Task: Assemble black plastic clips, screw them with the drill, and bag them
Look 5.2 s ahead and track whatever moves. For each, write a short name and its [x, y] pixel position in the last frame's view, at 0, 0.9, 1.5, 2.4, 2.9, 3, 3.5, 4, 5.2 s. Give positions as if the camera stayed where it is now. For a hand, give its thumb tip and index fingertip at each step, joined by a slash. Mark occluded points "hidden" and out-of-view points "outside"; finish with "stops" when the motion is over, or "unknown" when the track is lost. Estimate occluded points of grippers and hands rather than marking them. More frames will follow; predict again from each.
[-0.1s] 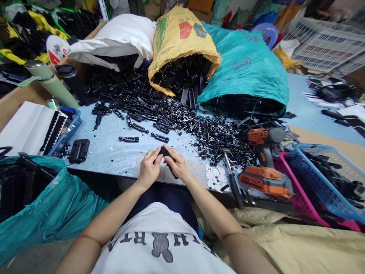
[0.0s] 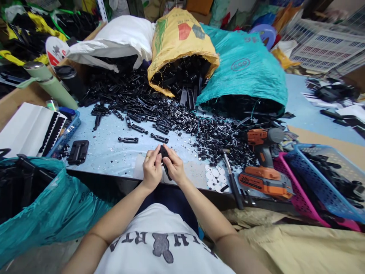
short black plastic link: [158, 157] [160, 175] [157, 176] [157, 175] [158, 173] stops
black plastic channel bar: [166, 162] [169, 164] [164, 163] [160, 161] [158, 164] [158, 164] [169, 163] [169, 163] [166, 165]
long black plastic arm: hidden hidden hidden [180, 157] [180, 172] [179, 172] [186, 170] [191, 170] [189, 172]
left hand: [159, 155]/[161, 145] [161, 163]/[169, 160] [158, 164]/[163, 159] [170, 165]/[171, 161] [175, 179]/[171, 163] [174, 178]/[171, 164] [183, 145]/[185, 140] [157, 144]/[156, 145] [155, 162]/[158, 159]
right hand: [166, 158]/[163, 143] [234, 117]/[235, 118] [234, 121]/[232, 121] [180, 163]/[182, 158] [179, 175]/[183, 172] [179, 175]/[183, 172] [185, 169]/[188, 167] [192, 148]/[190, 145] [181, 171]/[178, 165]

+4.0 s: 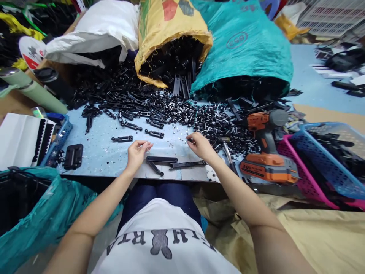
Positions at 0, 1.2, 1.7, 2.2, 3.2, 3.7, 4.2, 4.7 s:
black plastic channel bar: [162, 159] [161, 162] [162, 161] [159, 163] [174, 225] [155, 138] [152, 132] [152, 132]
long black plastic arm: [188, 164] [186, 167] [184, 165] [189, 165] [199, 233] hidden hidden hidden
black plastic channel bar: hidden hidden hidden hidden hidden [183, 87] [169, 122] [160, 154]
left hand: [149, 142]/[149, 143] [150, 160]/[152, 156] [176, 173]/[172, 159] [156, 168]/[153, 172] [156, 206]/[174, 198] [165, 146]/[162, 133] [127, 145]/[130, 138] [129, 144]/[129, 138]
right hand: [187, 141]/[185, 138] [177, 166]/[173, 160] [180, 171]/[174, 161] [149, 166]/[143, 158] unknown

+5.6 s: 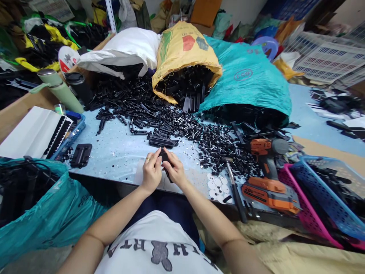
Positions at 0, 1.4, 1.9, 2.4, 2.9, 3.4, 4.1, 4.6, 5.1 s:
short black plastic link: [157, 157] hidden hidden [153, 178] stops
black plastic channel bar: [167, 164] [156, 168] [154, 170] [163, 170] stops
long black plastic arm: hidden [179, 178] [178, 176] [182, 178] [187, 178] stops
left hand: [158, 159]/[161, 149] [171, 176]/[170, 167] [170, 181]/[168, 170] [178, 140]/[181, 136] [180, 129]/[181, 130] [151, 157]/[149, 158] [150, 163]/[146, 165] [152, 153]/[152, 151] [148, 166]/[149, 162]
right hand: [165, 163]/[163, 148] [179, 183]/[182, 179] [177, 180]/[181, 176] [183, 182]/[184, 177] [199, 137]/[199, 131] [196, 148]/[195, 149] [180, 170]/[179, 172] [176, 173]/[176, 175] [178, 177]/[173, 171]

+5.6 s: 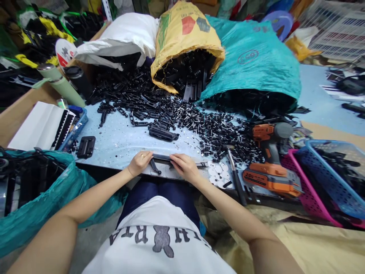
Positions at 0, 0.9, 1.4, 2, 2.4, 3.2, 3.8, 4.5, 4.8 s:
black plastic channel bar: [163, 158] [164, 166] [165, 162] [174, 191] [163, 153] [159, 138] stops
long black plastic arm: [189, 165] [186, 170] [193, 163] [189, 195] hidden hidden hidden hidden hidden
short black plastic link: [141, 123] [141, 123] [141, 123] [141, 123] [141, 123] [132, 123] [147, 146] [160, 152] [161, 150]
black plastic channel bar: hidden hidden hidden hidden hidden [175, 152] [169, 166] [172, 158] [168, 158]
left hand: [151, 160]/[154, 156] [171, 160]/[162, 161] [167, 154]/[158, 158] [161, 177]/[170, 186] [171, 159]/[171, 149] [138, 123]/[135, 120] [149, 149]/[150, 143] [161, 154]/[164, 146] [161, 151]/[165, 143]
right hand: [172, 164]/[167, 157] [183, 173]/[193, 170] [167, 170]/[170, 158] [185, 172]/[174, 180] [175, 111]/[177, 105] [183, 157]/[179, 151] [172, 166]/[165, 162] [168, 156]/[164, 145] [166, 157]/[165, 143]

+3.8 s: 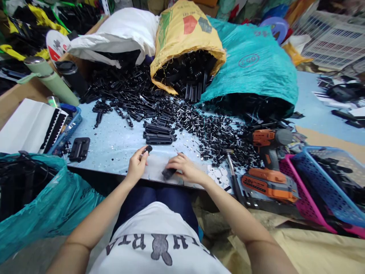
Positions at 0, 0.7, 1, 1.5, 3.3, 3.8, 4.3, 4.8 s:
short black plastic link: [146, 150] [161, 157] [161, 156] hidden [155, 164] hidden hidden hidden
black plastic channel bar: [169, 171] [173, 163] [169, 164] [167, 163] [166, 163] [164, 164] [178, 166] [159, 163]
teal woven sack of parts: [251, 70] [251, 70] [251, 70] [251, 70] [260, 59] [254, 66] stops
left hand: [149, 153]/[149, 147] [162, 160]/[165, 151] [162, 156]/[166, 148] [161, 160]/[169, 153] [155, 169]/[156, 158] [169, 165]/[172, 159] [182, 171]/[176, 161] [172, 166]/[174, 162]
right hand: [172, 172]/[165, 167] [169, 161]/[164, 150] [167, 162]/[166, 148] [214, 109]/[217, 106] [223, 111]/[229, 109] [226, 128]/[231, 107] [187, 172]/[190, 156] [185, 181]/[187, 176]

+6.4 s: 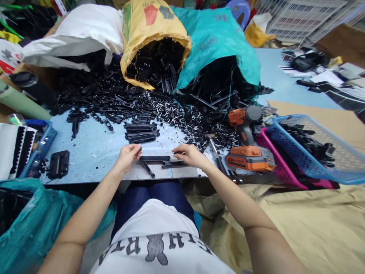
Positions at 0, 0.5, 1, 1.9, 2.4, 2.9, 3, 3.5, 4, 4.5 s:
black plastic channel bar: [155, 158] [155, 160] [154, 159] [155, 161] [156, 162] [153, 164] [153, 164] [160, 191] [155, 167] [141, 145]
long black plastic arm: [178, 164] [175, 164] [176, 165] [182, 165] [177, 164] [178, 161] [179, 162] [176, 196] hidden hidden
left hand: [145, 142]/[144, 145] [142, 156]/[140, 159] [142, 156]/[140, 156] [148, 169]/[146, 173] [161, 161]/[156, 159] [151, 155]/[144, 160] [151, 154]/[144, 160] [148, 180]/[148, 186] [155, 174]/[157, 160] [121, 128]/[113, 126]
right hand: [177, 152]/[173, 150] [171, 157]/[168, 159] [170, 160]/[167, 159] [148, 168]/[143, 159] [172, 170]/[182, 165] [157, 172]/[157, 157] [156, 171]/[155, 158] [178, 181]/[178, 184] [144, 140]/[142, 134] [160, 97]/[161, 96]

